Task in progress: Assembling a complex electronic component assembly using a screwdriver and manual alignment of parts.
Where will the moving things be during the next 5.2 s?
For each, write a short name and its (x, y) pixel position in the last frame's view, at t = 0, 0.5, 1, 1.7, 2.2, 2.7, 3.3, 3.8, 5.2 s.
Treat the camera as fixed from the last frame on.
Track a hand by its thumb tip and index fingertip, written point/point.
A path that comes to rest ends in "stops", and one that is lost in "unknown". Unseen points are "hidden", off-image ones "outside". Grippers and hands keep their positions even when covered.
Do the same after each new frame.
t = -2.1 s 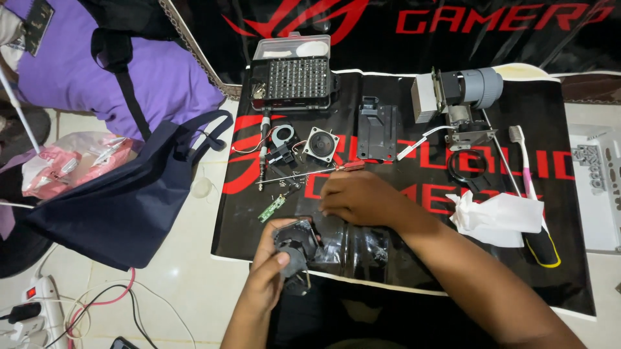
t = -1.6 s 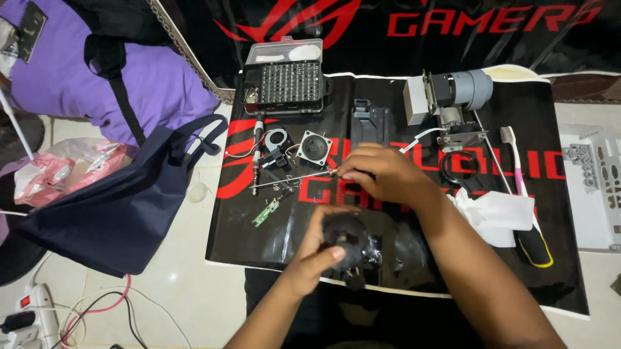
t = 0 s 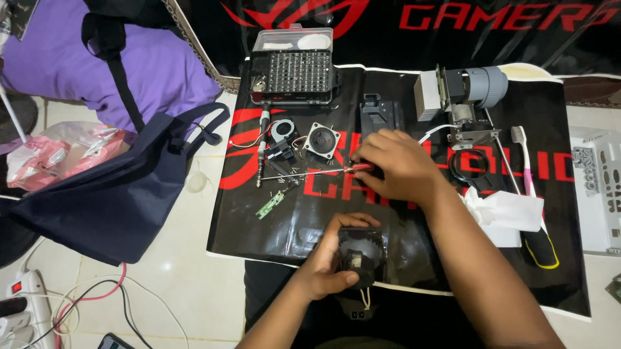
black projector lamp assembly with wires: (360, 254) (359, 250) (352, 239) (377, 157) (389, 147) (389, 155) (395, 159) (405, 168) (397, 168)
left hand: (355, 275)/(365, 227) (350, 266)/(361, 224) (343, 247)/(356, 210) (359, 174)/(380, 118) (391, 166)/(385, 130) (397, 170)/(383, 131) (410, 182)/(390, 137) (425, 195)/(401, 145) (399, 183)/(397, 138)
right hand: (359, 173)/(359, 163) (333, 173)/(342, 173) (339, 174)/(338, 179) (384, 131)/(383, 137) (417, 119)/(417, 113) (410, 137)/(413, 130) (412, 143)/(413, 115) (421, 153)/(431, 101) (419, 153)/(419, 125)

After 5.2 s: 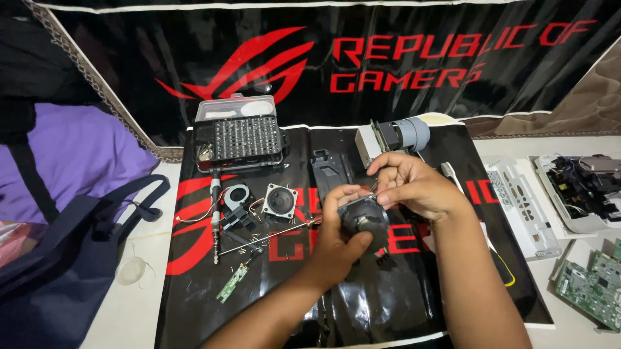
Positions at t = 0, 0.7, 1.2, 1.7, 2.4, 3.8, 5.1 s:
long red-handled screwdriver: (278, 234) (278, 234) (278, 234) (283, 237) (467, 239) (452, 239) (458, 246)
left hand: (371, 234)/(357, 189) (371, 227)/(362, 200) (380, 216)/(367, 197) (363, 202)/(367, 212) (374, 226)/(360, 198) (375, 225)/(361, 198) (369, 224)/(370, 194)
right hand: (378, 200)/(372, 174) (291, 260)/(293, 259) (300, 222)/(297, 232) (314, 230)/(306, 229) (496, 257)/(502, 263) (465, 256)/(486, 266) (483, 267)/(486, 275)

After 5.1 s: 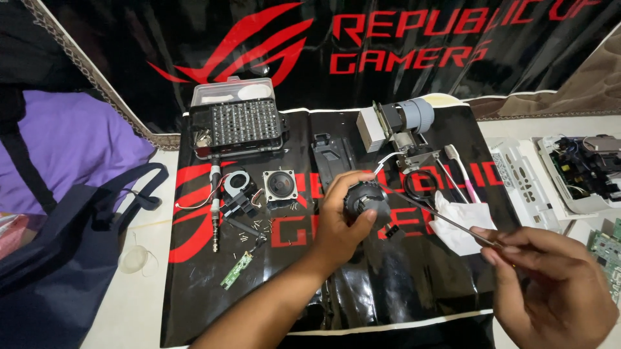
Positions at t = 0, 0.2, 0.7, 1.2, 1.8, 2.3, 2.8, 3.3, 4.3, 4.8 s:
black projector lamp assembly with wires: (367, 204) (367, 204) (368, 205) (369, 204) (370, 206) (372, 209) (373, 210) (374, 212) (375, 213) (370, 209)
left hand: (374, 209)/(373, 179) (376, 209)/(374, 179) (378, 211)/(374, 180) (379, 212)/(373, 177) (392, 228)/(360, 174) (393, 230)/(362, 180) (393, 230)/(361, 183) (395, 234)/(362, 186) (396, 237)/(364, 189) (393, 230)/(357, 190)
right hand: (490, 250)/(492, 257) (486, 249)/(502, 252) (480, 246)/(497, 253) (481, 245)/(492, 251) (513, 246)/(527, 238) (518, 253)/(536, 235) (524, 254)/(535, 235) (528, 251)/(540, 237) (541, 234)/(534, 256) (517, 239)/(511, 254)

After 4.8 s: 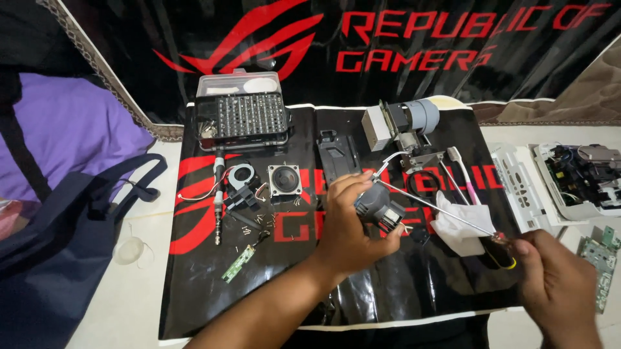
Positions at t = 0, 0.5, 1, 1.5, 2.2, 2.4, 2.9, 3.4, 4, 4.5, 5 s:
long red-handled screwdriver: (464, 223) (468, 222) (479, 221) (481, 223) (477, 214) (472, 217) (466, 219) (458, 226) stops
left hand: (401, 228)/(368, 186) (403, 231)/(372, 187) (408, 240)/(363, 179) (404, 231)/(366, 175) (400, 226)/(365, 174) (397, 222)/(362, 173) (400, 226)/(373, 172) (405, 229)/(370, 189) (403, 233)/(374, 196) stops
right hand: (520, 241)/(513, 256) (532, 234)/(516, 255) (548, 232)/(531, 246) (552, 232)/(547, 256) (537, 241)/(540, 231) (534, 228)/(543, 263) (522, 233)/(519, 253) (497, 257)/(503, 248) (486, 252)/(494, 239) (481, 251)/(493, 242) (491, 249)/(497, 252)

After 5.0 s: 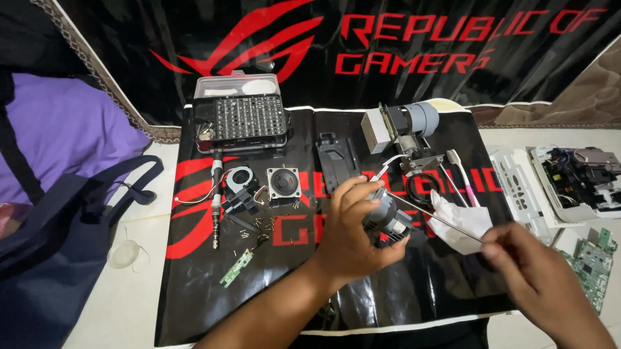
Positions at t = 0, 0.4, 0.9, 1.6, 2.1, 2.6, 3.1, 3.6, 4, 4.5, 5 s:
black projector lamp assembly with wires: (386, 216) (384, 215) (386, 216) (390, 219) (388, 217) (390, 220) (386, 215) (384, 203) (391, 208) (383, 203) (251, 158)
long red-handled screwdriver: (455, 228) (458, 228) (461, 230) (455, 229) (455, 237) (454, 233) (493, 220) (457, 196) (479, 183) (470, 183) (338, 188)
left hand: (405, 237)/(375, 202) (407, 238)/(373, 200) (408, 235)/(376, 194) (407, 239)/(383, 199) (403, 239)/(383, 202) (410, 242)/(386, 200) (411, 244)/(371, 191) (386, 225)/(362, 172) (401, 240)/(385, 174) (394, 233)/(379, 167) (241, 164)/(244, 143)
right hand: (489, 252)/(495, 254) (493, 254)/(504, 250) (494, 263)/(513, 255) (487, 253)/(492, 262) (492, 251)/(466, 255) (502, 268)/(474, 237) (514, 253)/(507, 269) (396, 245)/(431, 239) (407, 223)/(442, 228) (407, 224)/(438, 228) (347, 215)/(334, 208)

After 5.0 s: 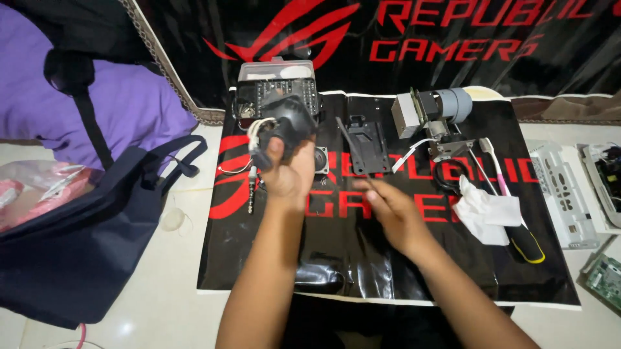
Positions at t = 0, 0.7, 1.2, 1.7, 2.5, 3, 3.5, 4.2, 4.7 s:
black projector lamp assembly with wires: (284, 127) (254, 119) (239, 119) (377, 140) (386, 149) (387, 154) (386, 156) (389, 155) (387, 149)
long red-handled screwdriver: (362, 167) (314, 170) (321, 167) (490, 94) (457, 101) (449, 105) (446, 133) (439, 144) (440, 104)
left hand: (275, 132)/(279, 114) (231, 131)/(239, 104) (224, 136)/(228, 105) (390, 168)/(363, 108) (412, 173)/(386, 133) (413, 180)/(392, 140) (408, 181)/(394, 141) (413, 179)/(391, 137) (398, 158)/(387, 130)
right hand: (369, 191)/(357, 186) (329, 181)/(322, 173) (336, 182)/(333, 175) (422, 138)/(427, 127) (399, 147)/(408, 141) (399, 156)/(407, 148) (398, 157)/(405, 151) (407, 145)/(410, 146) (406, 137)/(408, 135)

